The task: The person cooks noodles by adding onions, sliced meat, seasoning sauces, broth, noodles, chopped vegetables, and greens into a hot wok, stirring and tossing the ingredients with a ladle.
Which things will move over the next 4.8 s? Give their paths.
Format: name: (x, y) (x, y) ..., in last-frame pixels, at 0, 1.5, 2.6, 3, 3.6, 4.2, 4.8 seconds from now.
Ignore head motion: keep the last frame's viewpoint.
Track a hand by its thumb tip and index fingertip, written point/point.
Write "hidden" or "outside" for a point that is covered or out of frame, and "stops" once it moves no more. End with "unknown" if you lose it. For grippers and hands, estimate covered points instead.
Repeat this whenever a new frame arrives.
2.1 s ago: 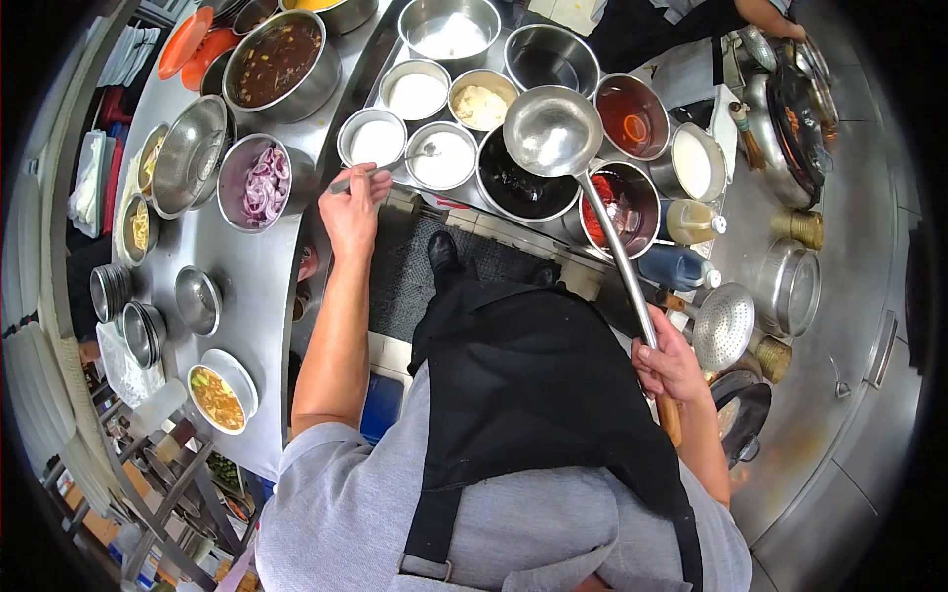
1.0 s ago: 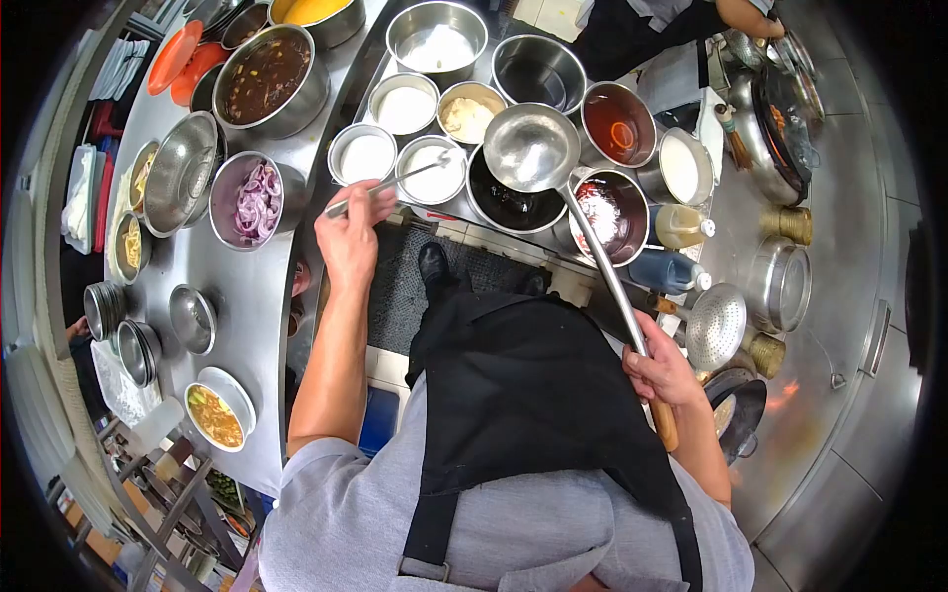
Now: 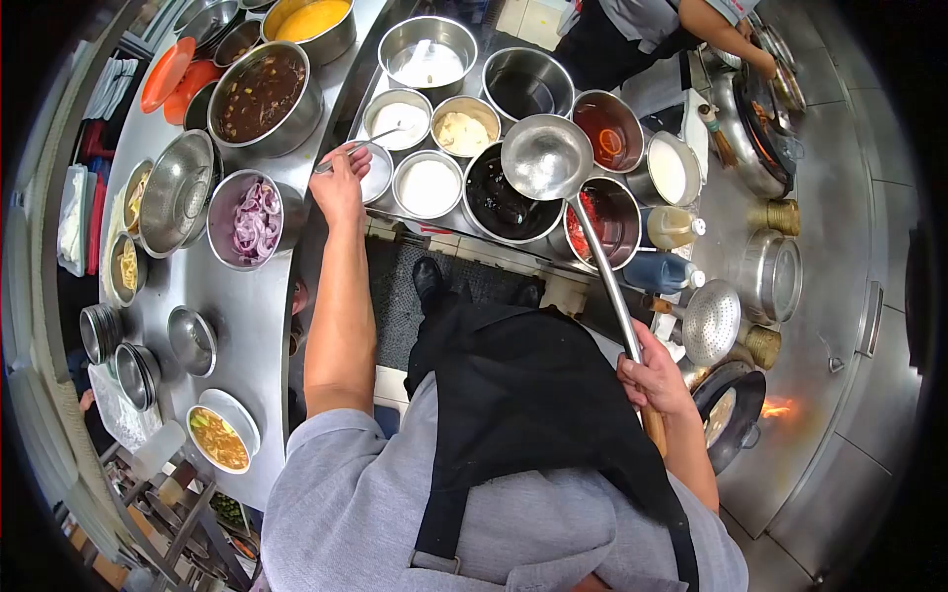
long steel ladle with wooden grip: (590, 237) (613, 246) (616, 238) (611, 233) (603, 234) (599, 239) (586, 264)
small metal spoon: (364, 142) (416, 136) (441, 139) (413, 138) (409, 151) (411, 171) (366, 137)
left hand: (339, 149)/(354, 145) (424, 127)/(424, 126) (435, 132)/(442, 138) (392, 131)/(407, 131) (384, 146)/(401, 146) (430, 152)/(434, 140) (357, 165)/(335, 147)
right hand: (621, 366)/(620, 318) (626, 369)/(635, 312) (626, 371)/(636, 312) (627, 364)/(634, 304) (622, 367)/(627, 304) (620, 368)/(621, 306) (611, 370)/(621, 315)

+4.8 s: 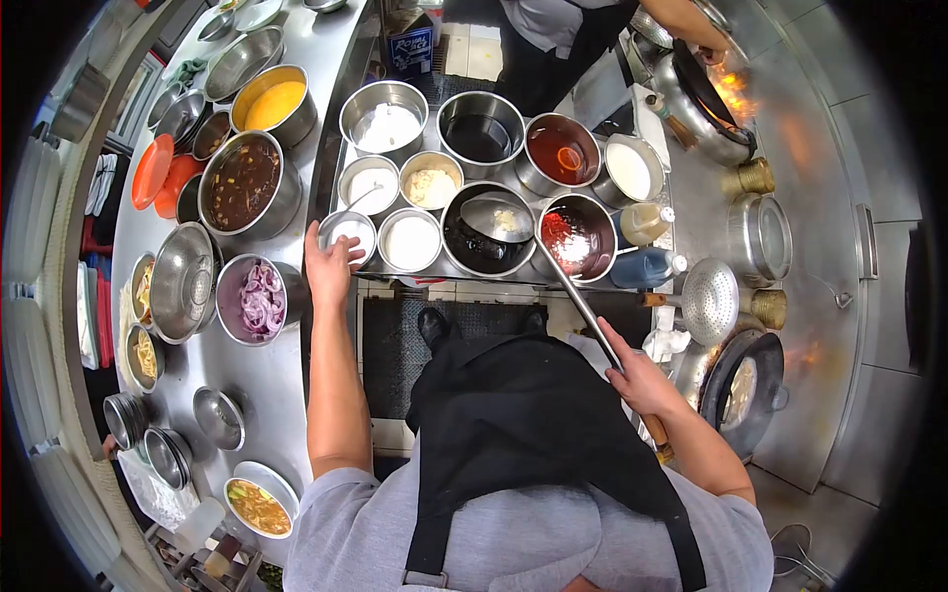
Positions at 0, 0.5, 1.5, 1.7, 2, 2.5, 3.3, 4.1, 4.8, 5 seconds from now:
long steel ladle with wooden grip: (563, 278) (562, 277) (766, 454) (749, 465) (741, 456) (745, 445) (742, 449) (726, 466) (751, 448) (728, 451)
left hand: (341, 235)/(319, 222) (352, 241)/(332, 218) (586, 340)/(590, 332) (666, 392)/(671, 387) (626, 408)/(630, 405) (504, 347)/(513, 343) (734, 430)/(734, 425) (730, 444)/(728, 441) (729, 429)/(726, 428) (724, 427)/(723, 427)
right hand: (610, 370)/(606, 316) (612, 398)/(607, 336) (730, 502)/(742, 475) (723, 475)/(738, 469) (719, 475)/(727, 464) (725, 464)/(734, 453) (716, 470)/(728, 460) (684, 492)/(709, 486) (713, 489)/(735, 472) (679, 485)/(705, 477)

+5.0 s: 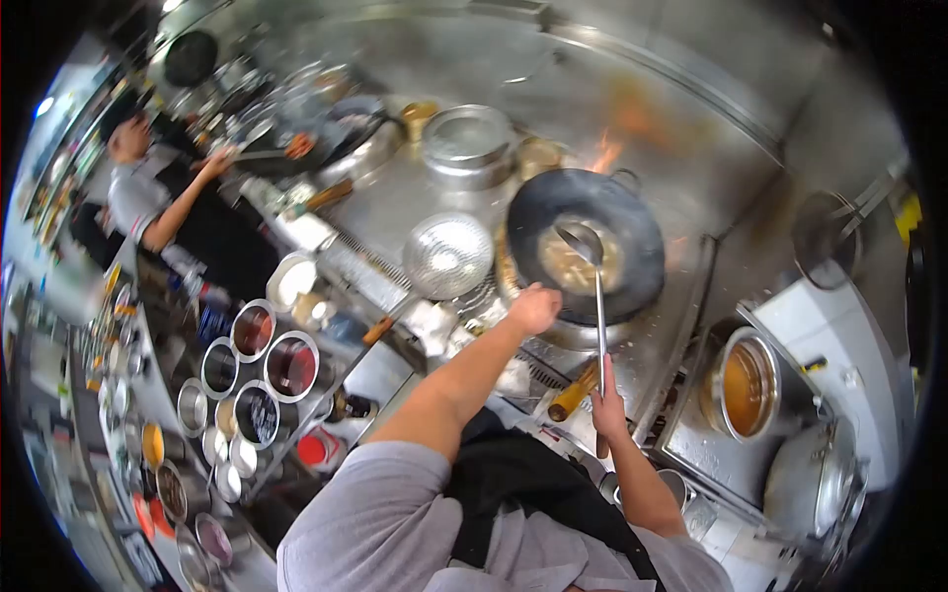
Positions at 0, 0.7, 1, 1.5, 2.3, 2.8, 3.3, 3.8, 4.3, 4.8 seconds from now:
long steel ladle with wooden grip: (600, 311) (259, 364) (221, 389) (213, 388) (195, 390) (347, 276) (628, 291) (611, 278) (609, 280) (607, 313)
dark sauce bottle with white cap: (344, 327) (344, 327) (344, 327) (344, 327) (344, 327) (344, 327) (337, 311) (329, 233) (497, 227) (524, 243)
left hand: (550, 311)/(554, 310) (289, 410)/(291, 403) (243, 446)/(244, 439) (235, 457)/(236, 451) (250, 441)/(252, 433) (321, 387)/(314, 367) (356, 311)/(318, 311) (321, 240)/(319, 219) (499, 223)/(505, 207) (534, 252)/(540, 234)
right hand: (596, 394)/(609, 357) (303, 409)/(295, 370) (250, 414)/(241, 387) (232, 406)/(230, 384) (213, 407)/(215, 392) (373, 378)/(395, 323) (615, 341)/(635, 310) (594, 324)/(614, 298) (590, 326)/(613, 296) (590, 376)/(607, 347)

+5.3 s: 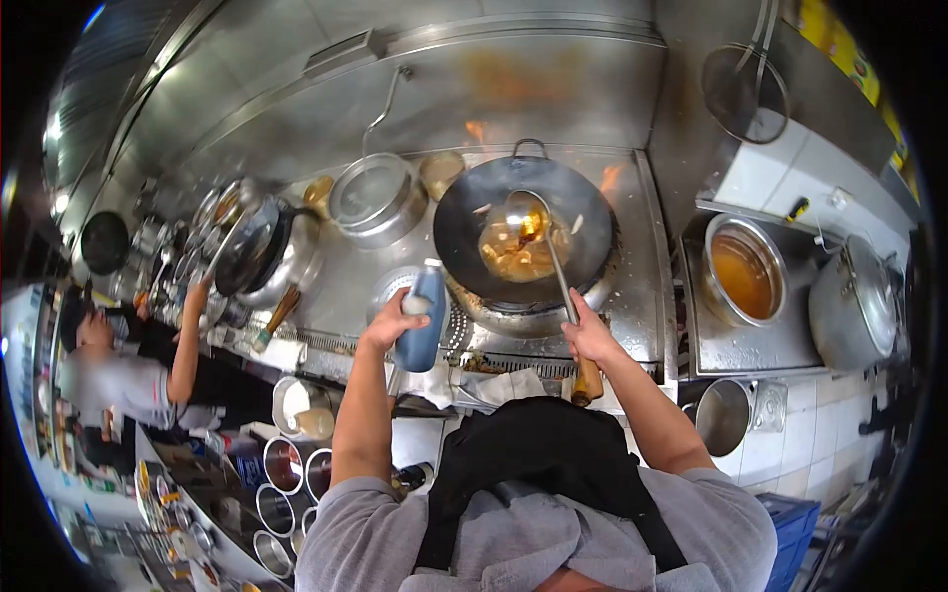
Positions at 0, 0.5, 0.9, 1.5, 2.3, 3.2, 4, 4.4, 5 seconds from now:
long steel ladle with wooden grip: (558, 274) (586, 278) (550, 280) (549, 272) (560, 310) (556, 299) (543, 261) (540, 265) (529, 294)
dark sauce bottle with white cap: (422, 318) (335, 416) (352, 422) stops
dark sauce bottle with white cap: hidden hidden hidden (294, 395) (411, 221) (416, 257) (298, 389) (315, 423) (323, 431)
left hand: (428, 320)/(416, 290) (346, 408)/(308, 411) (360, 427)/(323, 429) (261, 362)/(256, 364) (485, 229)/(484, 211) (479, 251)/(474, 235) (286, 366)/(278, 365) (306, 416)/(297, 417) outside
right hand: (562, 328)/(569, 294) (609, 330)/(601, 292) (596, 329)/(586, 293) (575, 348)/(577, 304) (573, 397)/(583, 352) (581, 383)/(587, 332) (554, 317)/(563, 280) (565, 331)/(567, 291) (465, 371)/(429, 361)

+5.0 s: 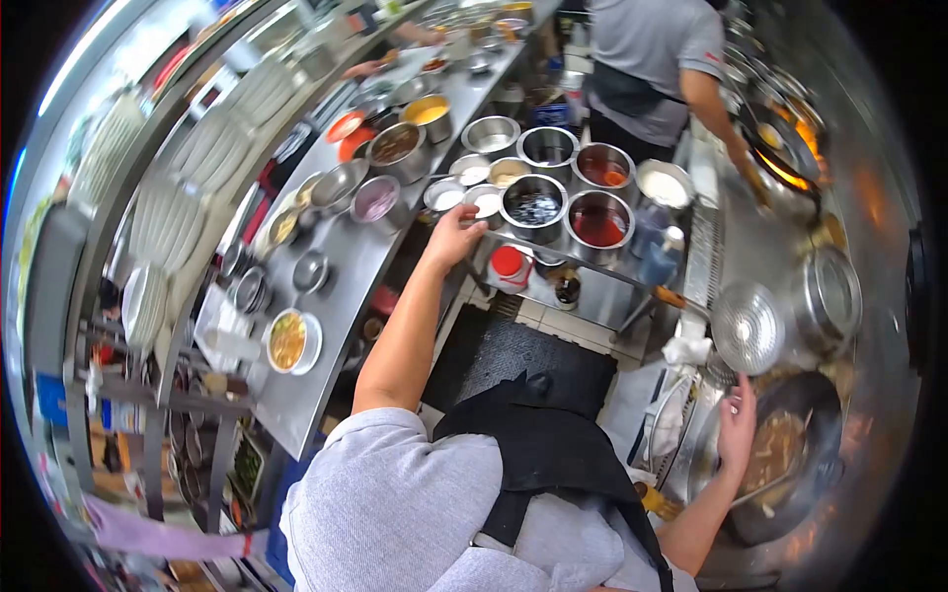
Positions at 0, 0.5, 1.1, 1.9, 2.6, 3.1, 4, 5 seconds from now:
long steel ladle with wooden grip: (773, 481) hidden hidden hidden hidden hidden hidden (752, 506)
small steel bowl of pale yellow strips: (284, 226) (284, 226) (282, 227) (297, 258) (297, 258) (297, 258) hidden hidden
block of dried noodles: hidden (237, 235) hidden hidden hidden (279, 211) (309, 197) (626, 321)
left hand: (483, 225)/(476, 210) (302, 276)/(302, 271) (293, 233)/(283, 236) (267, 220)/(271, 232) (263, 233)/(268, 236) (262, 235)/(266, 234) (277, 235)/(281, 227) (602, 246)/(627, 255)
right hand: (726, 406)/(744, 372) (478, 365)/(468, 345) (506, 363)/(510, 352) (529, 301)/(533, 296) (362, 182)/(363, 183) (305, 199)/(305, 201) (363, 156)/(363, 159) (676, 515)/(708, 533)

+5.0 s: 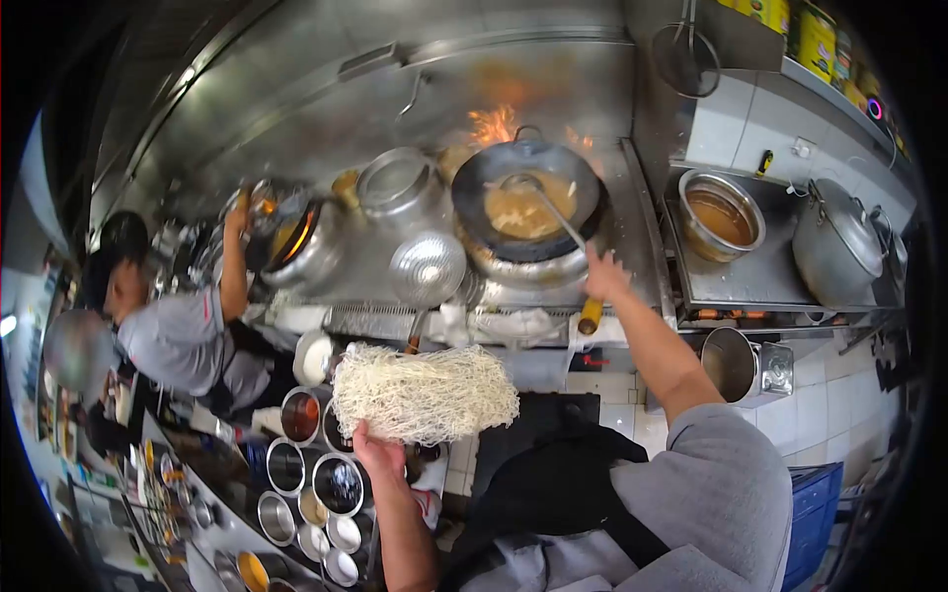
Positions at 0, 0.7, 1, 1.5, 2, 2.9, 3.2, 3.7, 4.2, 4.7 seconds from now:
long steel ladle with wooden grip: (555, 215) (611, 177) (553, 210) (559, 221) (524, 220) (609, 189) (582, 171) (532, 178) (538, 203) (554, 222)
block of dried noodles: (422, 394) (521, 182) (506, 192) (497, 196) (498, 195) (515, 196) (513, 193) (502, 190) (520, 195) (527, 191)
left hand: (361, 422)/(368, 399) (466, 290)/(465, 291) (480, 359)/(481, 360) (454, 354)/(458, 352) (476, 363)/(482, 361) (491, 203)/(488, 207) (506, 199)/(497, 202) (525, 238)/(526, 238) (523, 242)/(525, 241) (526, 264)/(523, 236)
right hand: (587, 282)/(593, 243) (641, 285)/(649, 257) (578, 274)/(578, 237) (573, 283)/(578, 246) (557, 280)/(551, 242) (651, 262)/(645, 226) (631, 248)/(624, 212) (596, 230)/(574, 199) (612, 247)/(583, 219) (629, 273)/(601, 241)

